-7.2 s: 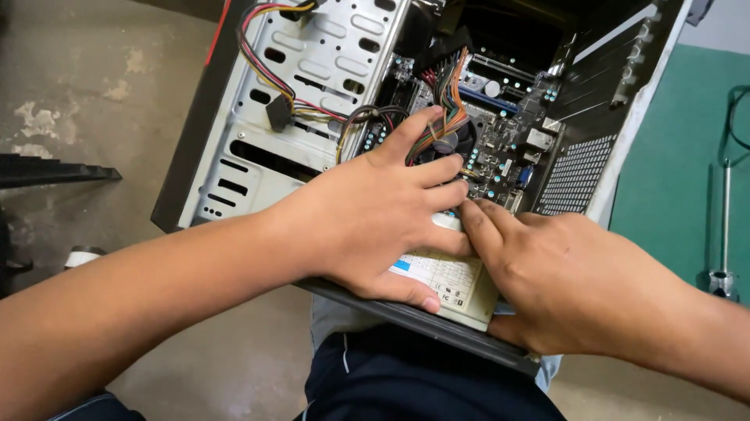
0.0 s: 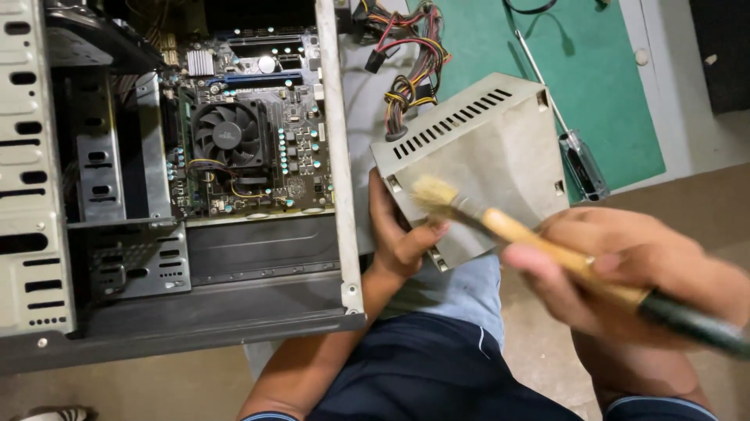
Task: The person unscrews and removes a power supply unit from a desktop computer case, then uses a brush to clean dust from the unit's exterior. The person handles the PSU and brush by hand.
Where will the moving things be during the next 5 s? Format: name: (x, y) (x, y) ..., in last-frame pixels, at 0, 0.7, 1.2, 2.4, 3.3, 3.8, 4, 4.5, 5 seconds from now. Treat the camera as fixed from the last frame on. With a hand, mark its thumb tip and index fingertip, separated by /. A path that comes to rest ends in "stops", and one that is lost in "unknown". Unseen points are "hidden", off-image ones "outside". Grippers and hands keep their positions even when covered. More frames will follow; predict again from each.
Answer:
grey metal power supply unit with cables: (471, 170) (476, 170) (477, 170) (482, 170) (491, 179) (487, 184) (490, 182) (482, 177) (484, 176)
wooden-handled paintbrush: (557, 257) (558, 245) (589, 220) (661, 193) (568, 258) (630, 232) (538, 271) (655, 207) (668, 177)
right hand: (520, 231)/(590, 267) (565, 227)/(629, 250) (646, 216)/(658, 252) (693, 191)/(734, 212) (569, 295)/(593, 276) (623, 242)/(650, 250) (525, 287)/(554, 276) (718, 228)/(698, 199) (708, 162)/(694, 181)

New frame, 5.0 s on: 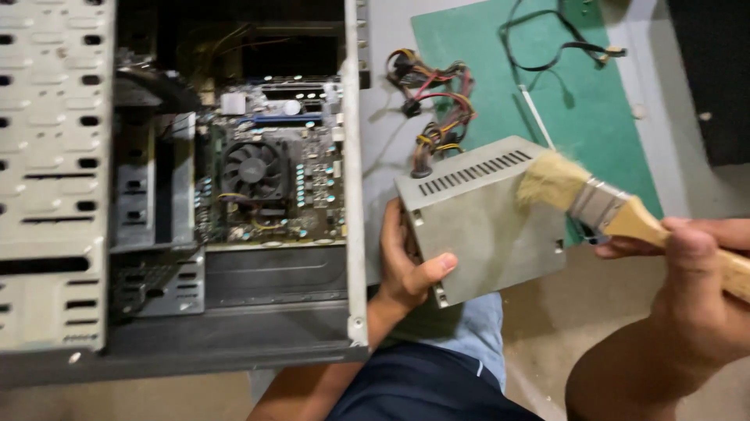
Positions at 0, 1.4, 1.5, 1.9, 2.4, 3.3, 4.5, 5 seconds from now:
wooden-handled paintbrush: (650, 232) (662, 268) (648, 264) (664, 259) (690, 247) (592, 314) (658, 287) (642, 304)
right hand: (684, 221)/(674, 236) (715, 332)/(690, 266) (683, 308)/(668, 254) (691, 288)/(677, 258) (710, 260)/(696, 245) (590, 334)/(589, 310) (670, 319)/(657, 302) (656, 324)/(645, 311)

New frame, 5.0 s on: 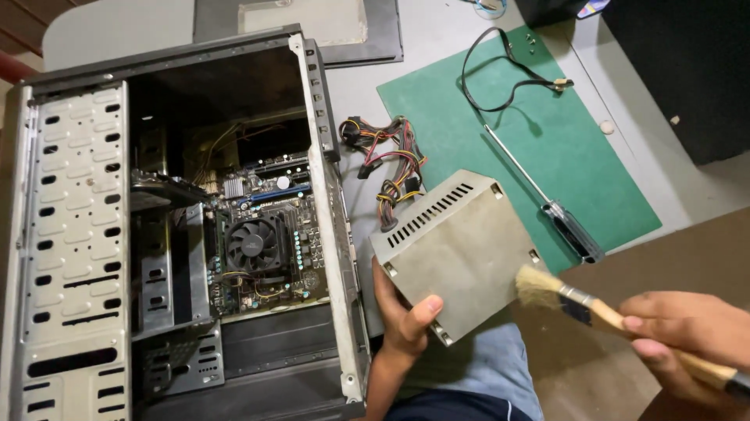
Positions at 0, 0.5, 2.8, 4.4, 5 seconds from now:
wooden-handled paintbrush: (623, 324) (614, 321) (578, 325) (655, 230) (641, 253)
right hand: (639, 344)/(630, 330) (624, 327)/(610, 319) (597, 337)/(605, 343) (677, 270)/(666, 261) (637, 271)/(617, 284)

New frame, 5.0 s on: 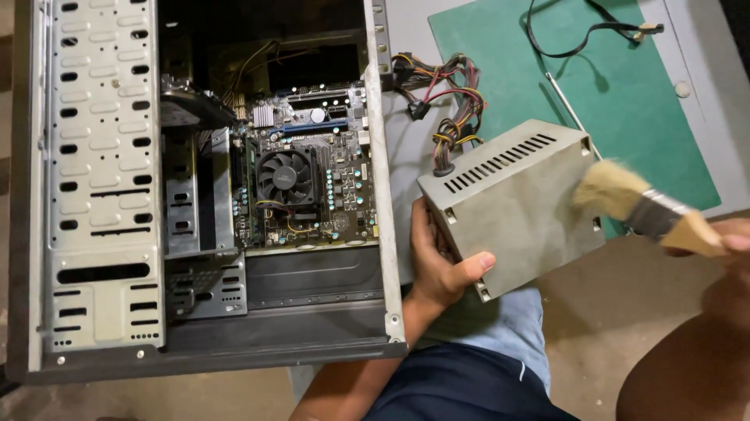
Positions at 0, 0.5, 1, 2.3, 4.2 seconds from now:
wooden-handled paintbrush: (691, 232) (670, 245) (639, 270) (720, 215) (681, 230)
left hand: (489, 259)/(449, 191) (486, 258)/(447, 188) (488, 259)/(449, 191) (504, 263)/(452, 190) (495, 256)/(456, 191)
right hand: (684, 250)/(656, 261) (740, 266)/(700, 255) (697, 286)/(673, 278) (738, 242)/(744, 228) (710, 265)/(695, 249)

